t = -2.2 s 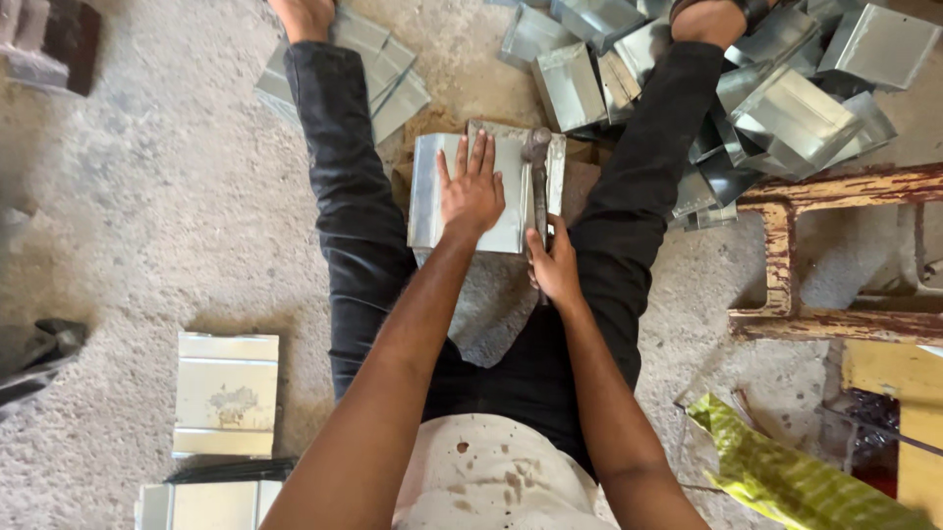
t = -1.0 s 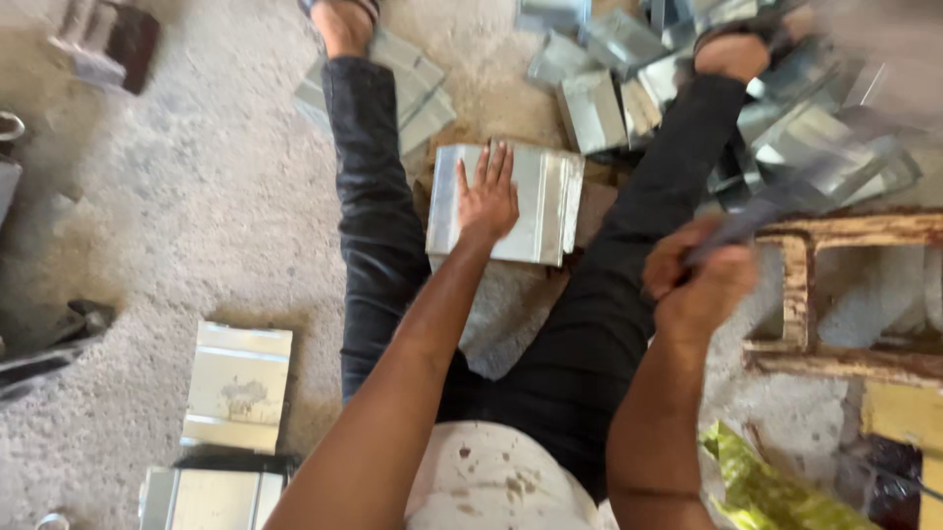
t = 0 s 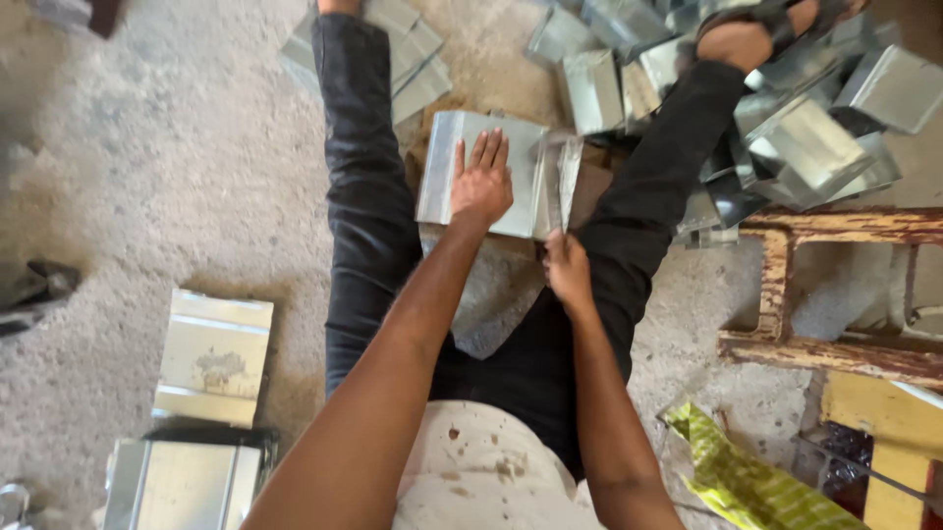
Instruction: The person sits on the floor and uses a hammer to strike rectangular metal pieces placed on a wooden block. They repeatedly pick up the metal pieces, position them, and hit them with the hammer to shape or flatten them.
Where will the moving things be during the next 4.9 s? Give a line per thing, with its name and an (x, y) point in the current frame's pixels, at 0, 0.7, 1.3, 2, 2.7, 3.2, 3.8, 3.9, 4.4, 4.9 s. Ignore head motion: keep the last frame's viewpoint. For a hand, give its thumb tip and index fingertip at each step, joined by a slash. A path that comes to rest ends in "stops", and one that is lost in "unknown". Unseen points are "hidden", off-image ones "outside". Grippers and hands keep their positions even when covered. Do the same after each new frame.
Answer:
metal hammer: (556, 199) (571, 198) (564, 192) (568, 199) (578, 189) (669, 234) (820, 392) (622, 255) (844, 379) (714, 198)
right hand: (575, 226)/(569, 235) (584, 228)/(573, 240) (581, 224)/(576, 231) (584, 238)/(578, 248) (589, 237)/(580, 250) (612, 287)/(609, 284) (655, 327)/(641, 309) (569, 288)/(567, 291) (750, 356)/(715, 320) (667, 284)/(642, 279)

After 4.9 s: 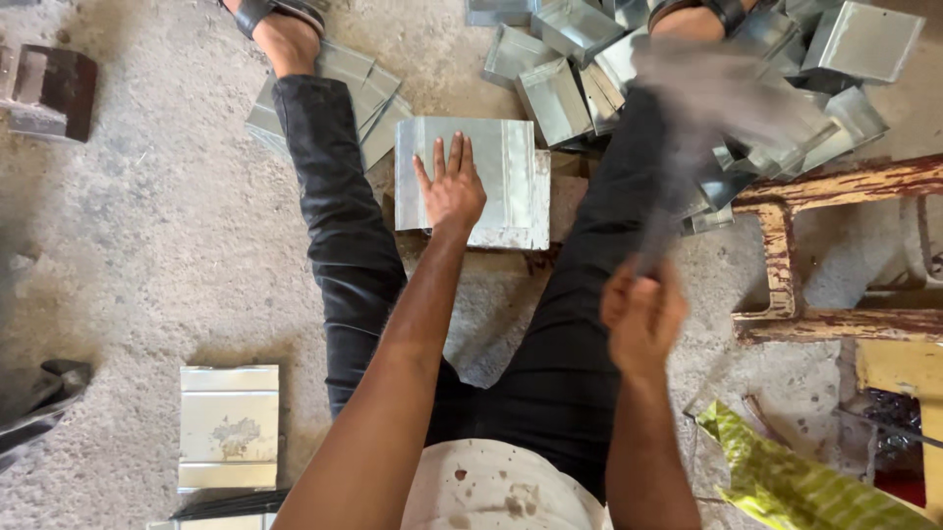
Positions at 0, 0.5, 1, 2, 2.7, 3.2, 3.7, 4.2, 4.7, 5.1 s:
metal hammer: (675, 184) (547, 232) (560, 265) (710, 264) (745, 290) (591, 215) (800, 319) (580, 164) (531, 200) (532, 212)
rectangular galvanized metal sheet: (464, 174) (463, 174) (465, 171) (465, 168) (466, 166) (464, 168) (471, 199) (470, 197) (466, 181) (465, 182)
left hand: (471, 167)/(464, 134) (468, 167)/(464, 132) (469, 170)/(463, 137) (471, 168)/(465, 133) (473, 166)/(467, 131) (469, 170)/(466, 132) (483, 204)/(477, 165) (481, 198)/(472, 158) (477, 181)/(467, 141) (477, 180)/(468, 141)
right hand: (641, 280)/(618, 276) (549, 282)/(545, 292) (553, 303)/(552, 311) (642, 336)/(621, 322) (638, 319)/(614, 301) (575, 277)/(561, 282) (693, 299)/(673, 252) (553, 199)/(548, 208) (534, 219)/(535, 231) (541, 231)/(539, 247)

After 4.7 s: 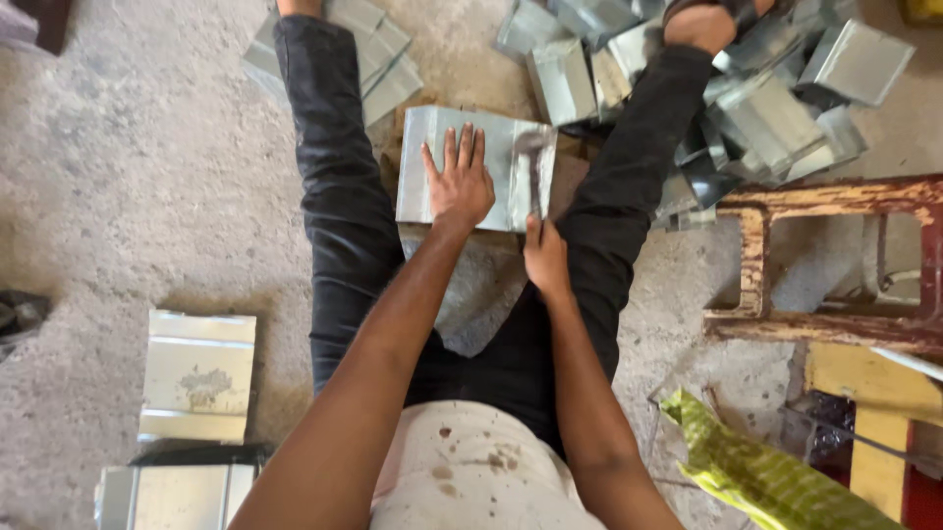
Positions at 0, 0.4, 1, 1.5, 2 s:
metal hammer: (535, 194) (535, 206) (533, 234) (533, 273) (550, 267)
rectangular galvanized metal sheet: (471, 169) (471, 171) (469, 167) (470, 169) (433, 152)
left hand: (483, 171)/(477, 130) (483, 169)/(477, 130) (480, 163)/(475, 126) (482, 175)/(476, 117) (424, 130)/(381, 125)
right hand: (537, 213)/(536, 225) (543, 225)/(539, 241) (530, 263)/(530, 270) (521, 293)/(524, 302) (542, 275)/(536, 292)

